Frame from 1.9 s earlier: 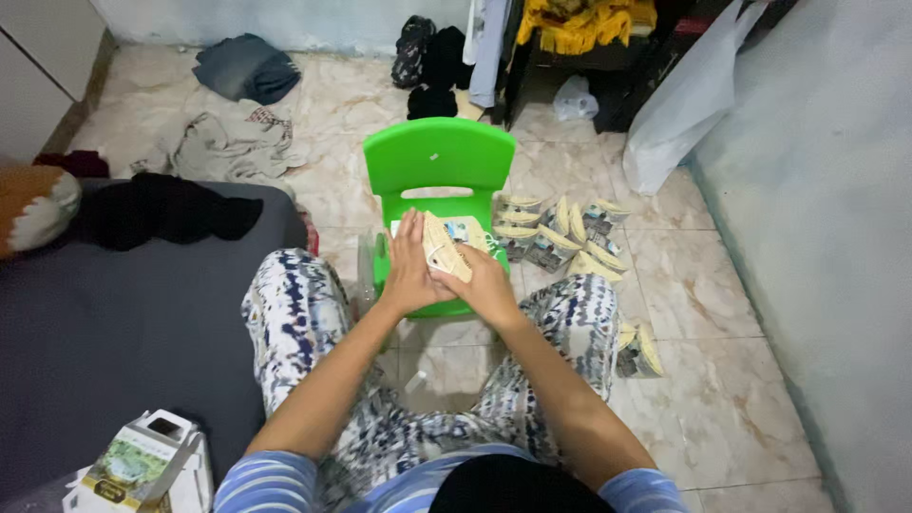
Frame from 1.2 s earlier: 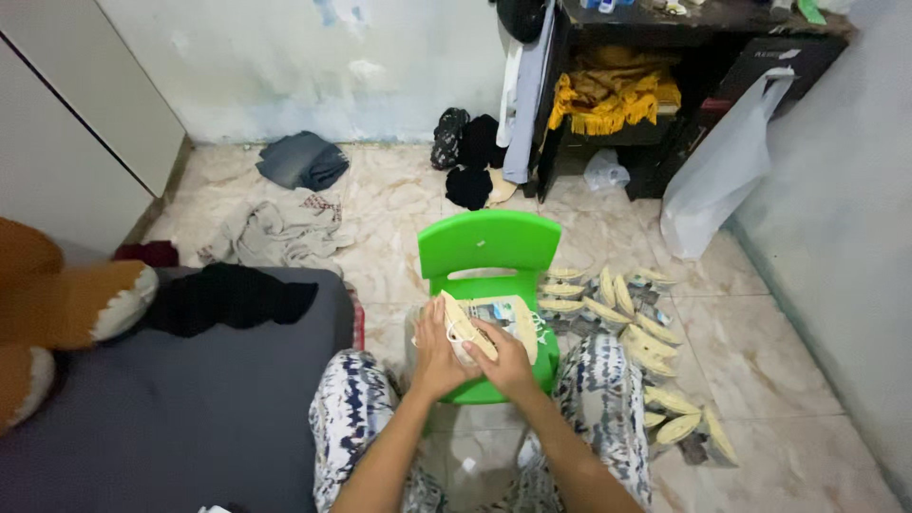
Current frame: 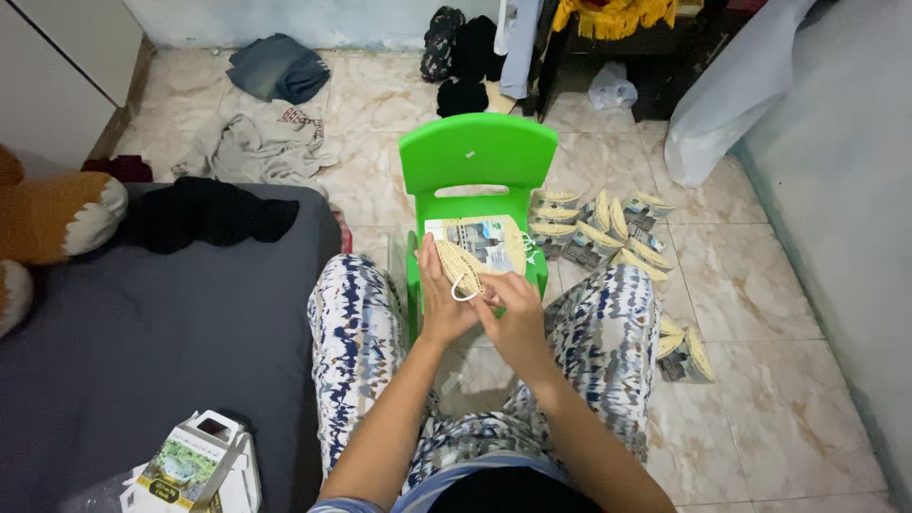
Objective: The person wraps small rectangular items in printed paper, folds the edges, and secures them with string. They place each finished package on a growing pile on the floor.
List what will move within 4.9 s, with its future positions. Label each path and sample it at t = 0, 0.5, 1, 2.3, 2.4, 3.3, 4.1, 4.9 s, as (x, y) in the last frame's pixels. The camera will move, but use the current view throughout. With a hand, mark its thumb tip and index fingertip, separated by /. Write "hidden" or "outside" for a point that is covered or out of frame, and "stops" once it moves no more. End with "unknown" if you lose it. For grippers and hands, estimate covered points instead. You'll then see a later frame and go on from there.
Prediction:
cream printed paper gift box with string handles: (460, 269) (463, 268) (477, 294) (467, 272) (466, 272) (461, 272) (465, 271) (466, 249)
left hand: (498, 295)/(431, 246) (484, 320)/(439, 240) (441, 326)/(461, 262) (482, 290)/(460, 252) (481, 291)/(459, 253) (474, 290)/(457, 255) (473, 290)/(459, 254) (462, 253)/(447, 231)
right hand: (474, 300)/(479, 280) (507, 279)/(490, 265) (485, 314)/(515, 246) (487, 264)/(490, 257) (492, 266)/(493, 260) (486, 265)/(480, 251) (491, 271)/(492, 253) (517, 240)/(530, 206)

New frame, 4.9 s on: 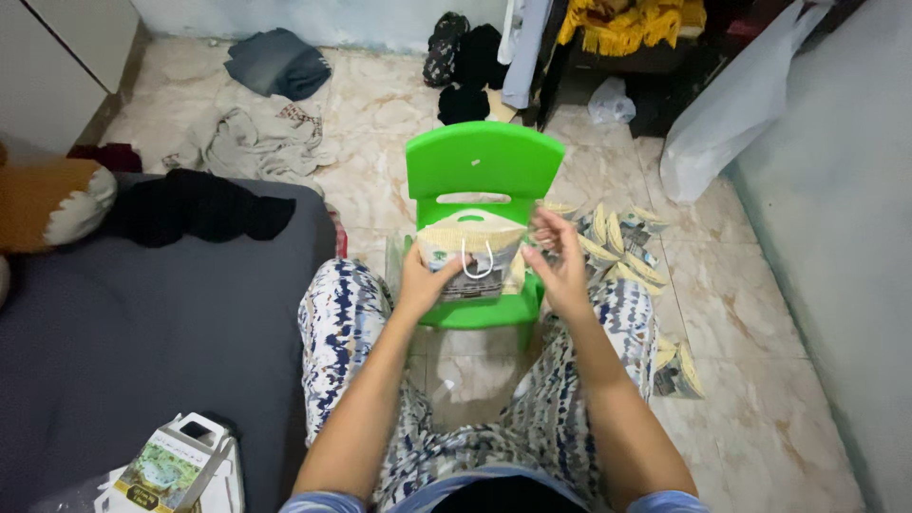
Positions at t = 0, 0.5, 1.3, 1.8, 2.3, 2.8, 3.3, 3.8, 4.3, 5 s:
cream printed paper gift box with string handles: (469, 256) (459, 223) (478, 247) (478, 242) (460, 250) (483, 268) stops
left hand: (465, 261)/(450, 238) (429, 210)/(452, 213) (480, 268)/(456, 233) (486, 277)/(432, 216) (482, 286)/(429, 208) (493, 296)/(473, 230) (491, 291)/(475, 234) (492, 295)/(477, 252) stops
right hand: (524, 251)/(537, 217) (479, 255)/(495, 218) (491, 257)/(517, 220) (484, 268)/(512, 236) (495, 279)/(489, 249) (484, 266)/(491, 243) (487, 264)/(487, 247) (483, 266)/(490, 246) (486, 269)/(489, 253) (481, 269)/(482, 251)

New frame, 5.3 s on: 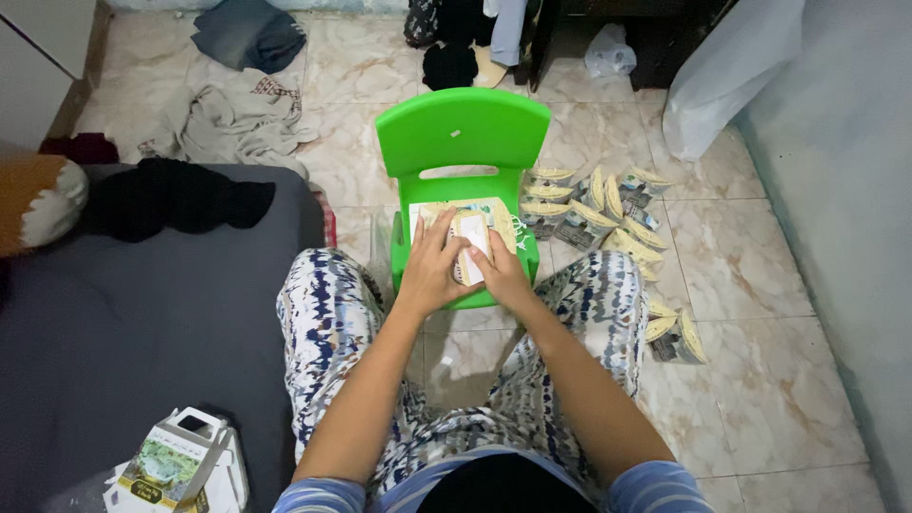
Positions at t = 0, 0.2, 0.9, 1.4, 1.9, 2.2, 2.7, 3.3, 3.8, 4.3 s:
cream printed paper gift box with string handles: (469, 248) (470, 249) (460, 238) (464, 241) (450, 235) (450, 234) (470, 236) stops
left hand: (479, 281)/(466, 242) (478, 278)/(465, 246) (467, 267)/(448, 218) (476, 280)/(435, 204) (472, 253)/(419, 212) (471, 250)/(418, 209) (452, 244)/(440, 228) (456, 266)/(426, 201) (444, 263)/(455, 218) (455, 266)/(467, 225)
right hand: (472, 249)/(475, 232) (475, 249)/(482, 227) (492, 235)/(499, 209) (493, 235)/(494, 238) (462, 255)/(479, 228) (454, 266)/(472, 236) (491, 247)/(501, 226) (488, 260)/(488, 252) (503, 239)/(520, 208) (482, 254)/(514, 211)

